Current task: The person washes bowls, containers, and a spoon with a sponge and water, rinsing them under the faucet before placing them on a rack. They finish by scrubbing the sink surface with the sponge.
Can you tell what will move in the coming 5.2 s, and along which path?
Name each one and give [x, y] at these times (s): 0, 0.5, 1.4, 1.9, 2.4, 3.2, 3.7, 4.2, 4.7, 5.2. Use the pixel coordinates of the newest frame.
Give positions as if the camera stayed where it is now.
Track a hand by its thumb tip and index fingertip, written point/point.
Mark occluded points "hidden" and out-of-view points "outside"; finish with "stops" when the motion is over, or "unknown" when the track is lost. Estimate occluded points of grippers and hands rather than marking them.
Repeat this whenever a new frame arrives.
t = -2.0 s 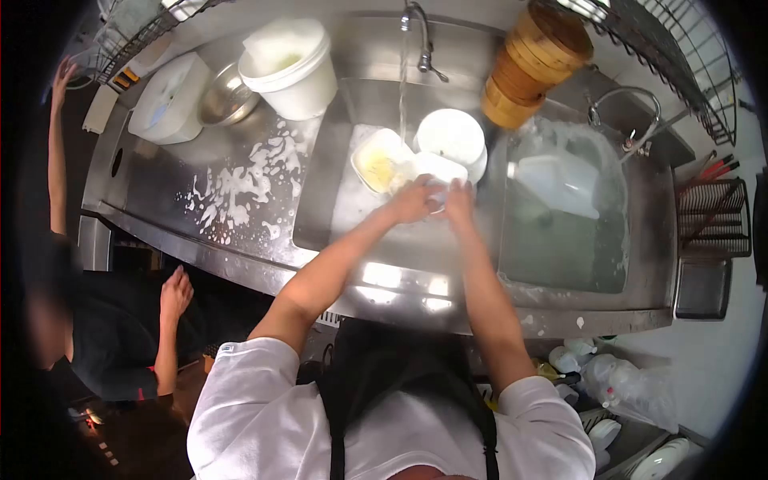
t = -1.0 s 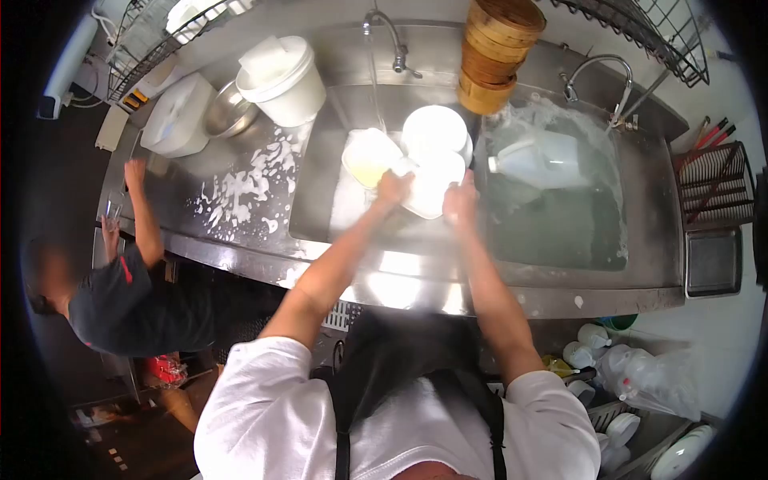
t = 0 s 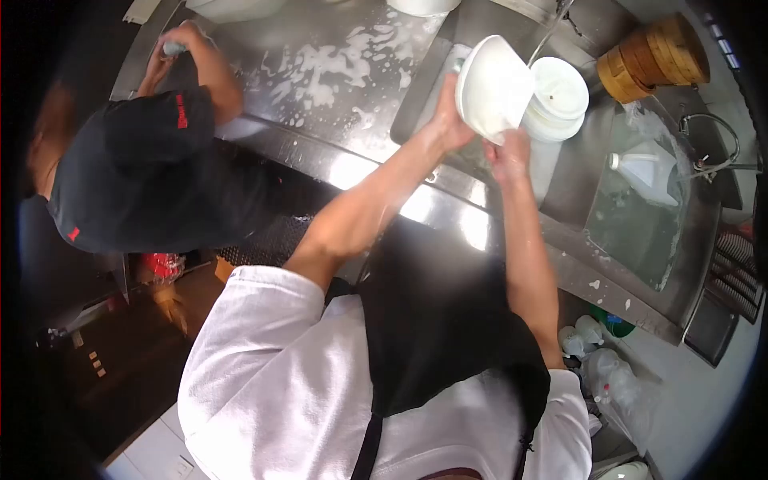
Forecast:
blue and green sponge: [457, 62] [353, 47] hidden hidden hidden [598, 205] [649, 256] [630, 257] [625, 272] [659, 265]
white square bowl: [493, 88] [421, 55] [376, 30] stops
white square bowl: [495, 83] [495, 83] [491, 90] hidden hidden [596, 197] [660, 273] [686, 298] [699, 274] [699, 274]
left hand: [467, 74]/[496, 77] [347, 41]/[363, 44] outside unknown
right hand: [500, 123]/[496, 120] [435, 80]/[441, 85] [515, 101]/[523, 106] unknown

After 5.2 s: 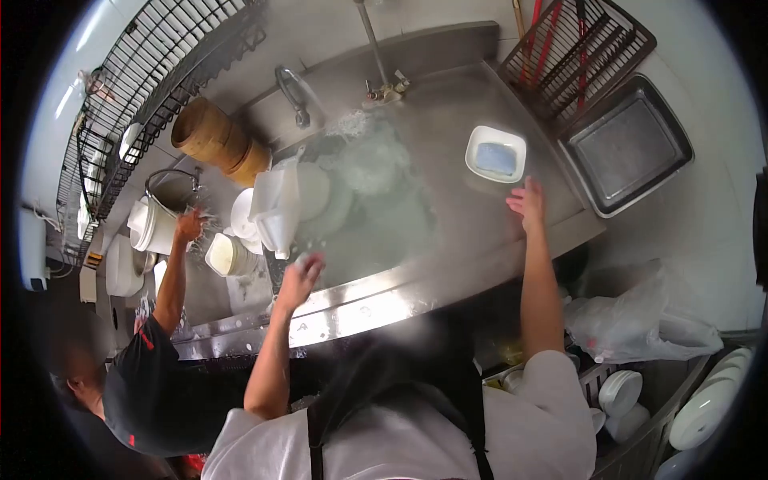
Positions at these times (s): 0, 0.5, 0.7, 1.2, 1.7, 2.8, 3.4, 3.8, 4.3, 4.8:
blue and green sponge: [308, 265] [400, 257] [363, 273] [321, 286] [344, 262] [477, 217] [552, 232] [576, 264] [566, 219] [553, 229]
white square bowl: [496, 154] [500, 161] [499, 161] [501, 166] [504, 166] [467, 217] [533, 242] [568, 274] [593, 271] [596, 258]
left hand: [319, 267]/[320, 261] [410, 262]/[415, 248] [368, 273]/[370, 262] [328, 287]/[329, 275] [353, 264]/[354, 252] [475, 244]/[488, 225] [539, 256]/[552, 239] [559, 278]/[575, 271] [572, 247]/[573, 225] [571, 252]/[567, 240]
right hand: [526, 182]/[523, 183] [522, 180]/[515, 181] [521, 180]/[514, 182] [518, 187]/[512, 182] [520, 185]/[512, 183] [498, 228]/[493, 217] [557, 261]/[547, 251] [585, 291]/[576, 280] [592, 296]/[598, 282] [602, 280]/[596, 272]

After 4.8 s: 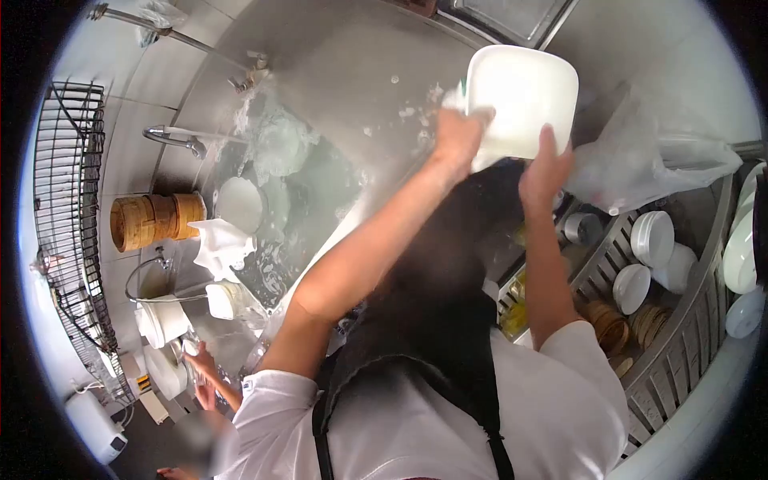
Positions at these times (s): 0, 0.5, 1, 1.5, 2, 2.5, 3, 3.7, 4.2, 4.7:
blue and green sponge: [457, 100] [446, 121] [331, 127] [221, 269] [215, 323] [205, 389] [148, 363] [148, 326] [193, 311] [202, 312]
white square bowl: [521, 104] [496, 100] [362, 118] [215, 250] [196, 312] [191, 350] [192, 351] [188, 357] stops
white square bowl: [221, 300] [221, 300] [221, 300] [221, 300] [221, 300] [221, 300] [221, 300] [209, 300] [206, 319] [197, 311]
left hand: [492, 113]/[484, 103] [477, 123]/[470, 115] [329, 117]/[349, 105] [213, 268]/[222, 251] [217, 323]/[220, 315] [201, 395]/[200, 385] [150, 365]/[147, 362] [146, 329]/[142, 321] [206, 322]/[203, 314] [207, 313]/[206, 309]
right hand: [551, 128]/[542, 121] [523, 120]/[520, 113] [402, 112]/[400, 110] [248, 222]/[256, 208] [205, 314]/[208, 303] [189, 346]/[192, 343] [185, 341]/[188, 335] [206, 298]/[205, 292] [204, 319]/[211, 316] [207, 310]/[208, 301]

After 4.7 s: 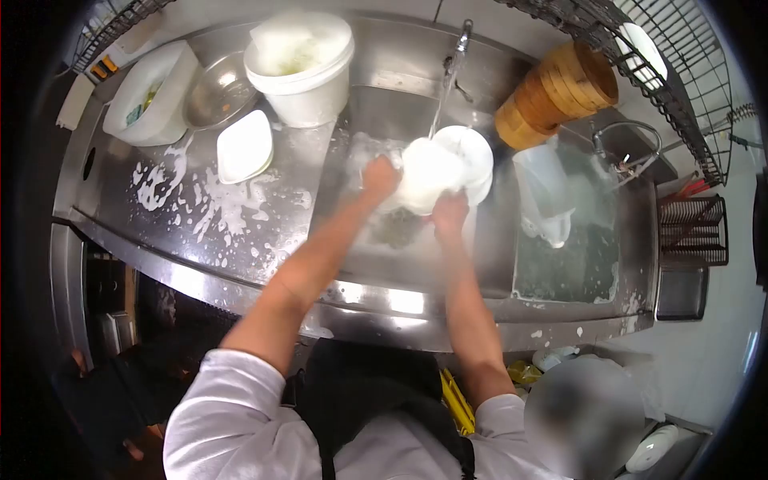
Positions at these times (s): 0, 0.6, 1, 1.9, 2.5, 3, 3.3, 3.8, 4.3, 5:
blue and green sponge: [386, 163] [253, 194] [186, 177] [293, 45] [393, 198] [387, 181] [327, 197] [219, 234] [212, 132] [375, 113]
white square bowl: [430, 175] [261, 144] [235, 145] [226, 178] [226, 178] [226, 178] [226, 178] hidden hidden hidden
white square bowl: [354, 176] [354, 176] [354, 176] [384, 177] [397, 185] [420, 214] [394, 178] [212, 172] [225, 169] [225, 169]
white square bowl: hidden hidden hidden hidden hidden hidden hidden [330, 207] [381, 179] [387, 162]
left hand: [403, 179]/[393, 169] [235, 183]/[253, 170] [171, 167]/[190, 157] [295, 53]/[295, 34] [403, 202]/[403, 180] [403, 203]/[401, 180] [364, 192]/[365, 190] [198, 230]/[217, 214] [208, 117]/[220, 107] [372, 123]/[373, 94]
right hand: [444, 195]/[448, 188] [297, 158]/[303, 154] [265, 137]/[276, 138] [415, 190]/[419, 192] [423, 190]/[424, 187] [443, 210]/[445, 200] [420, 196]/[426, 188] [244, 159]/[252, 151] [406, 188]/[412, 192] [414, 169]/[418, 166]

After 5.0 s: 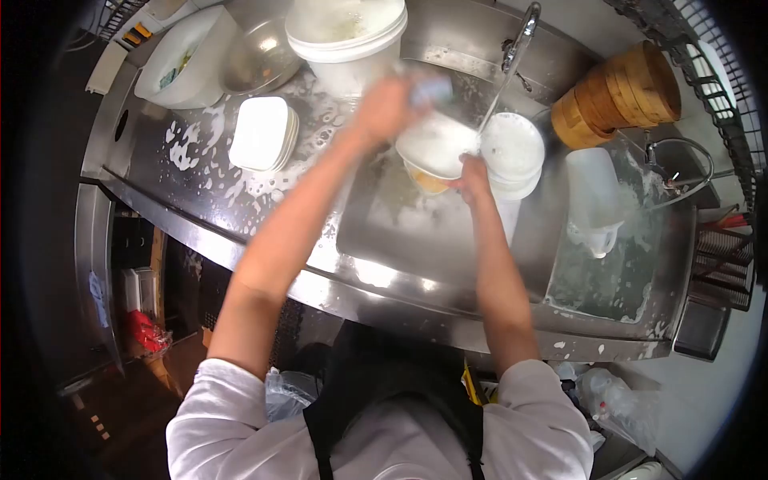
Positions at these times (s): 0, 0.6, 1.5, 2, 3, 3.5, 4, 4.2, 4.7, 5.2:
blue and green sponge: [428, 91] [488, 179] [304, 152] [191, 149] outside [465, 183] [393, 196] [361, 202] [278, 221] [310, 221]
white square bowl: [437, 144] [443, 199] [355, 175] [260, 129] [253, 132] [253, 132] [253, 132] [253, 132] hidden hidden
white square bowl: [428, 179] [428, 179] [428, 179] [428, 179] [449, 154] [434, 175] [453, 146] [364, 179] [249, 133] [249, 133]
left hand: [424, 101]/[428, 70] [471, 195]/[491, 178] [327, 154]/[353, 140] [170, 146]/[190, 127] outside [447, 190]/[448, 173] [437, 176]/[432, 169] [317, 162]/[346, 152] [257, 214]/[277, 201] [292, 212]/[319, 208]
right hand: [464, 155]/[468, 151] [475, 200]/[470, 203] [390, 193]/[386, 194] [270, 146]/[286, 136] [466, 156]/[468, 154] [465, 201]/[469, 192] [476, 177]/[486, 171] [390, 195]/[390, 196] [283, 122]/[292, 112] [453, 174]/[455, 181]

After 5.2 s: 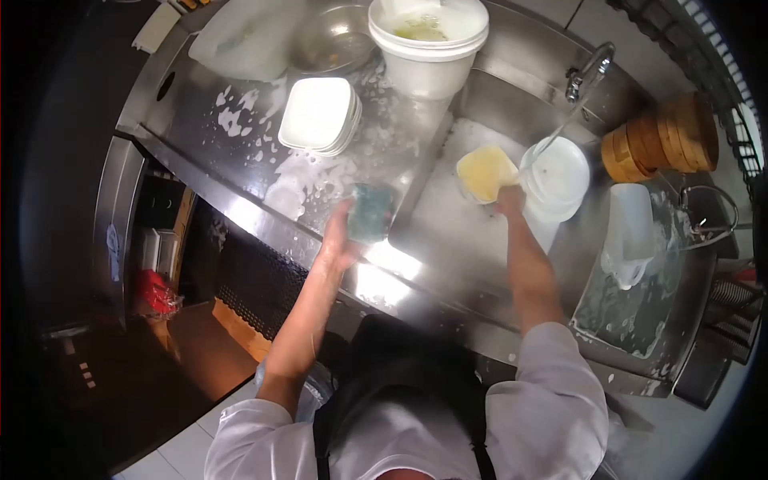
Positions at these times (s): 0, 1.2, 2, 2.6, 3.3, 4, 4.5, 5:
blue and green sponge: [371, 211] [511, 211] [403, 178] [267, 147] [448, 19] [513, 70] [532, 213] [569, 229]
white square bowl: [487, 174] [527, 214] [505, 150] [324, 109] [308, 106] stops
white square bowl: hidden [486, 173] [486, 173] [486, 173] [482, 174] [525, 153] [528, 199] [542, 237]
left hand: [354, 199]/[381, 200] [512, 222]/[510, 216] [487, 177]/[478, 173] [249, 142]/[258, 122] [449, 23]/[446, 13] [516, 89]/[519, 55] [526, 221]/[530, 211] [560, 250]/[574, 234]
right hand: [501, 188]/[502, 195] [546, 224]/[542, 225] [510, 190]/[520, 179] [347, 110]/[355, 111] [490, 187]/[497, 191] [533, 165]/[533, 163] [542, 217]/[538, 212] [561, 249]/[554, 239]

